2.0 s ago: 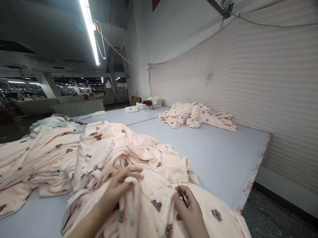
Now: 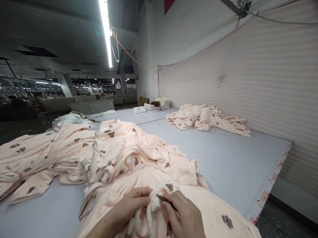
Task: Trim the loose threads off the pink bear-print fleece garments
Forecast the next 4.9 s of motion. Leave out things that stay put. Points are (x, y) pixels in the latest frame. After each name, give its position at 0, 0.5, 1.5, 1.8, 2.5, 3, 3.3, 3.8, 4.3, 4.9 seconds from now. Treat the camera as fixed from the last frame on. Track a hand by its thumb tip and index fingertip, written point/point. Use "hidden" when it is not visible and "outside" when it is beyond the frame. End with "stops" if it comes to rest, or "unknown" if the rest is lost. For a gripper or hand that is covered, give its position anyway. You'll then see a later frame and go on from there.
black thread snips: (166, 201) (177, 187) (166, 191) (161, 191) (159, 185) (158, 189) (156, 190) (151, 202) (172, 178) (166, 181)
pink bear-print fleece garment bundle: (153, 202) (155, 197) (150, 194) (148, 192) (143, 191) (142, 193) (142, 194) (143, 195) (151, 197) (145, 204)
left hand: (156, 200)/(159, 200) (167, 200)/(168, 195) (147, 189)/(146, 182) (147, 191)/(144, 177) (145, 179)/(148, 190) (141, 177)/(150, 184) (140, 177)/(151, 184) (141, 176)/(152, 183) (152, 182)/(152, 186) (140, 193)/(142, 181)
right hand: (164, 203)/(161, 198) (180, 186)/(177, 194) (161, 194)/(160, 187) (159, 192)/(155, 189) (159, 186)/(160, 189) (156, 187)/(153, 188) (156, 190)/(153, 189) (150, 202)/(148, 199) (175, 177)/(171, 185) (170, 183)/(169, 182)

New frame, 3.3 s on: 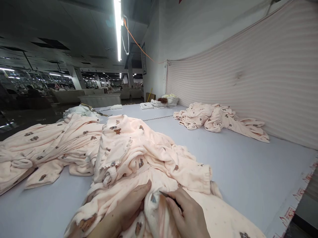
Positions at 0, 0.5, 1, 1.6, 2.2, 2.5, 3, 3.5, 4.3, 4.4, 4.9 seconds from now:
black thread snips: (169, 198) (163, 211) (186, 185) (176, 185) (174, 176) outside outside outside outside outside outside
pink bear-print fleece garment bundle: (154, 202) (155, 203) (163, 205) (155, 209) (145, 187) (144, 200) (151, 207) (151, 211) (150, 208) (149, 208) (149, 211)
left hand: (152, 181)/(164, 190) (153, 180)/(164, 189) (164, 188)/(164, 192) (149, 196)/(151, 183) (139, 182)/(145, 172) outside outside outside outside outside outside
right hand: (170, 198)/(165, 196) (163, 211)/(159, 206) (190, 185)/(184, 193) (181, 188)/(180, 186) (173, 174)/(174, 174) outside outside outside outside outside outside/(177, 234)

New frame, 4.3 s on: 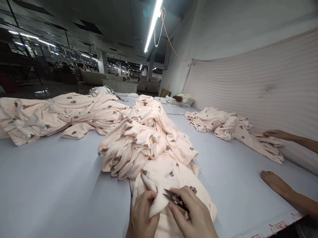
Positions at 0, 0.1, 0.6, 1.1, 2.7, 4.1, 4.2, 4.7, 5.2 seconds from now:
black thread snips: (175, 199) (174, 204) (177, 196) (175, 199) hidden (155, 233) (166, 224) (165, 215) (172, 201)
pink bear-print fleece garment bundle: (155, 172) (154, 172) (155, 172) (155, 171) (153, 174) (156, 178) (157, 178) (156, 175) (156, 175)
left hand: (151, 211)/(157, 198) (152, 210)/(157, 197) (163, 202)/(165, 201) (158, 183)/(172, 188) (139, 224)/(140, 221) (157, 165)/(164, 162) (151, 174)/(153, 169) (148, 214)/(144, 210) (151, 202)/(153, 199)
right hand: (174, 204)/(170, 194) (173, 205)/(170, 194) (177, 198)/(174, 191) (174, 200)/(170, 193) unknown

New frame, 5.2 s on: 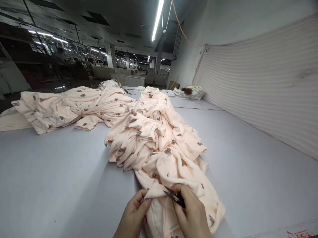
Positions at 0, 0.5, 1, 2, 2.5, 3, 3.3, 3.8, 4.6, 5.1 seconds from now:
black thread snips: (175, 196) (172, 197) (174, 191) (206, 231) (226, 222) (230, 211) (211, 212) (212, 196) (217, 196) (203, 201)
pink bear-print fleece garment bundle: (160, 169) (161, 168) (163, 168) (170, 167) (171, 167) (169, 165) (168, 163) (168, 161) (162, 158) (151, 162)
left hand: (152, 196)/(155, 192) (154, 180)/(160, 177) (158, 180)/(168, 178) (164, 155)/(163, 150) (187, 185)/(190, 186) (192, 205)/(194, 199) (189, 205)/(191, 193) (193, 185)/(201, 189) (169, 164)/(171, 159) unknown
right hand: (177, 200)/(170, 195) (172, 202)/(168, 193) (176, 193)/(171, 185) outside/(200, 221) (217, 216)/(212, 218) (221, 204)/(216, 206) (211, 217)/(205, 203) (209, 195)/(206, 192) (208, 196)/(203, 190) (191, 199)/(185, 192)

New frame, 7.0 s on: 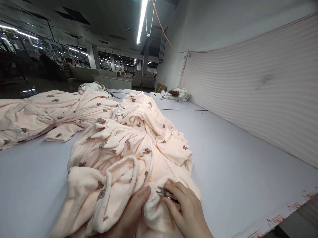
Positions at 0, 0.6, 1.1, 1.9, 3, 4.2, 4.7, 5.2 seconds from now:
black thread snips: (167, 194) (183, 207) (186, 202) (172, 200) (160, 194) (169, 196) (173, 210) (174, 205)
left hand: (154, 187)/(163, 182) (158, 184)/(158, 179) (166, 196)/(166, 199) (158, 216)/(154, 211) (144, 206)/(144, 196) (150, 194)/(150, 184) (152, 178)/(152, 166) unknown
right hand: (168, 195)/(163, 188) (177, 202)/(184, 207) (180, 198)/(180, 198) (167, 203)/(168, 209) (160, 199)/(158, 195) (165, 194)/(161, 189) (167, 222)/(163, 208) (169, 206)/(165, 204)

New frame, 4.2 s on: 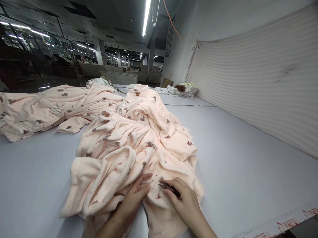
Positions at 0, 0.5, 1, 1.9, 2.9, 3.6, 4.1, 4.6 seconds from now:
black thread snips: (170, 188) (174, 202) (175, 198) (173, 188) (175, 190) (187, 185) (198, 196) (178, 193)
pink bear-print fleece garment bundle: (133, 169) (132, 170) (135, 169) (133, 166) (132, 165) (131, 164) (122, 162) (100, 177)
left hand: (151, 185)/(152, 176) (154, 170)/(154, 159) unknown
right hand: (167, 186)/(163, 182) (167, 213)/(164, 200) (170, 198)/(166, 196) (170, 188)/(169, 186) (171, 189)/(167, 183) (180, 179)/(177, 181) (190, 192)/(186, 194) (172, 195)/(169, 190)

